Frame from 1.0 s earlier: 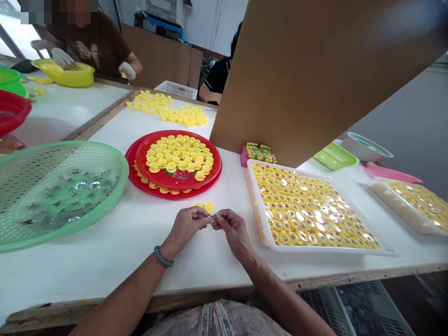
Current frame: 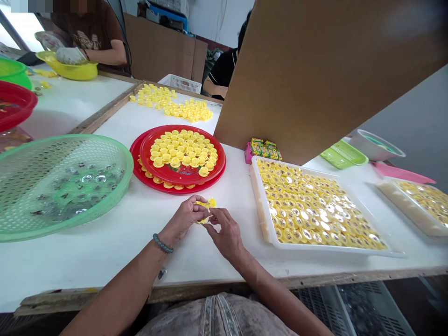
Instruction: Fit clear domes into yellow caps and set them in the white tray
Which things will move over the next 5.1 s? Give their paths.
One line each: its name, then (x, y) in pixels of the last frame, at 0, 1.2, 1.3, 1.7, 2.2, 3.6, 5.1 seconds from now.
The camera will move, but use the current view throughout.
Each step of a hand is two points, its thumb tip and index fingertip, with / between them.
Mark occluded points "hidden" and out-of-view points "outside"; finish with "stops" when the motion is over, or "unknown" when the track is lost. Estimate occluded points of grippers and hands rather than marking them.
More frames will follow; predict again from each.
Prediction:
yellow cap: (204, 220) (209, 220) (210, 222) (212, 222) (212, 224) (214, 225) (220, 222)
clear plastic dome: (209, 217) (224, 225) (225, 226) (216, 222) (212, 222) (214, 222) (222, 226)
left hand: (211, 213)/(207, 202) (203, 223)/(219, 217) (205, 225)/(219, 222) (213, 224)/(220, 212) (212, 222)/(217, 207) (214, 220)/(214, 210) (219, 218)/(217, 216)
right hand: (208, 224)/(208, 210) (222, 229)/(222, 222) (223, 231)/(221, 222) (220, 228)/(212, 222) (220, 224)/(213, 227) (214, 230)/(212, 226) (223, 223)/(219, 215)

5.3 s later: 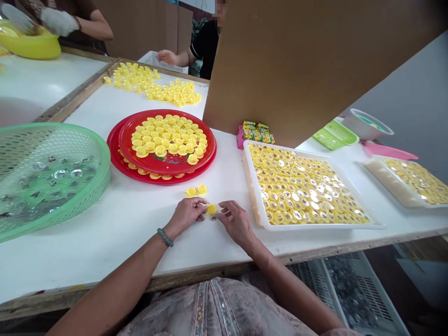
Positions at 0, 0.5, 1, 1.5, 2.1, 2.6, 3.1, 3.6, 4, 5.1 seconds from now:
clear plastic dome: (215, 217) (216, 217) (216, 211) (219, 211) (231, 221) (223, 219) (217, 212) (216, 214) (214, 218) (215, 211)
left hand: (210, 207)/(210, 205) (204, 203)/(204, 202) (214, 211)/(214, 211) (215, 206)/(214, 208) (211, 206)/(209, 196) (218, 212)/(217, 218) (214, 206)/(213, 211) (218, 212)/(217, 215) (215, 213)/(215, 211) (215, 209)/(213, 199)
right hand: (216, 214)/(217, 207) (218, 218)/(219, 221) (220, 212)/(218, 209) (220, 211)/(217, 204) (237, 223)/(228, 214) (227, 218)/(225, 217) (221, 211)/(220, 215) (222, 216)/(214, 203) (216, 224)/(213, 201) (215, 218)/(213, 205)

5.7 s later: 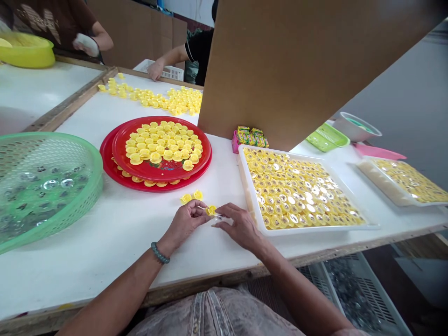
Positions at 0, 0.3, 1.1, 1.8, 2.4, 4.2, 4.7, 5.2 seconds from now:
yellow cap: (211, 211) (211, 212) (211, 214) (210, 215) (209, 218) (288, 170) (284, 158) (273, 174)
clear plastic dome: (217, 216) (216, 208) (210, 211) (210, 213) (210, 214) (298, 169) (291, 170) (283, 172)
right hand: (217, 223)/(215, 212) (220, 210)/(212, 205) (212, 219)/(212, 215) (209, 219)/(208, 211) (209, 219)/(208, 212) (294, 171)/(294, 169) (289, 161)/(290, 159) (281, 173)/(279, 167)

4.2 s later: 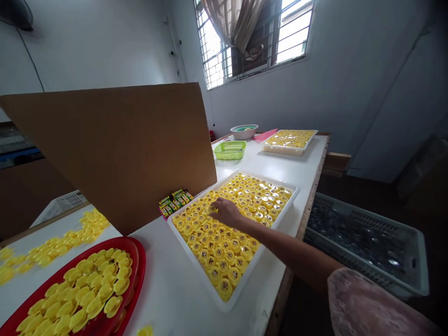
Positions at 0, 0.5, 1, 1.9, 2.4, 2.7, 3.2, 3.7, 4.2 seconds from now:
yellow cap: (212, 211) (213, 195) (197, 231) outside outside outside outside outside outside
clear plastic dome: (212, 209) (205, 218) (197, 230) outside outside outside outside outside outside
right hand: (210, 215)/(211, 211) (214, 197)/(215, 193) (195, 233)/(192, 228) outside outside outside outside outside outside

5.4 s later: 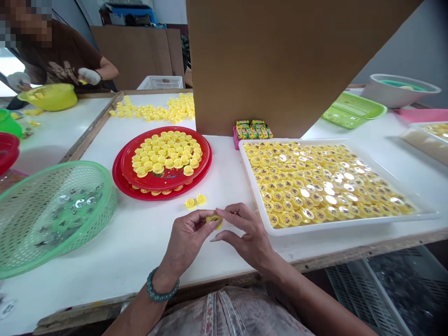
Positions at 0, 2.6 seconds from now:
left hand: (217, 221)/(218, 213) (210, 211)/(205, 209)
right hand: (221, 229)/(219, 208) (305, 134)/(307, 136)

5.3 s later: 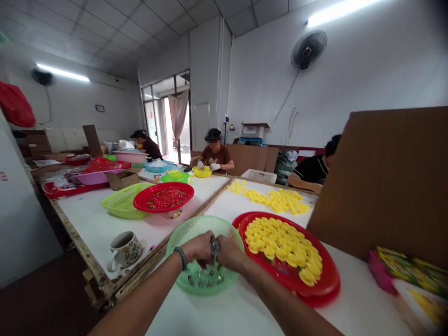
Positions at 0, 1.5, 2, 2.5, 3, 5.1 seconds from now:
yellow cap: (310, 330) (310, 330) (310, 330) outside outside hidden
handful of clear domes: (214, 248) outside stops
left hand: (217, 266)/(219, 248) outside outside outside outside outside
right hand: (213, 257)/(211, 249) outside outside outside outside outside

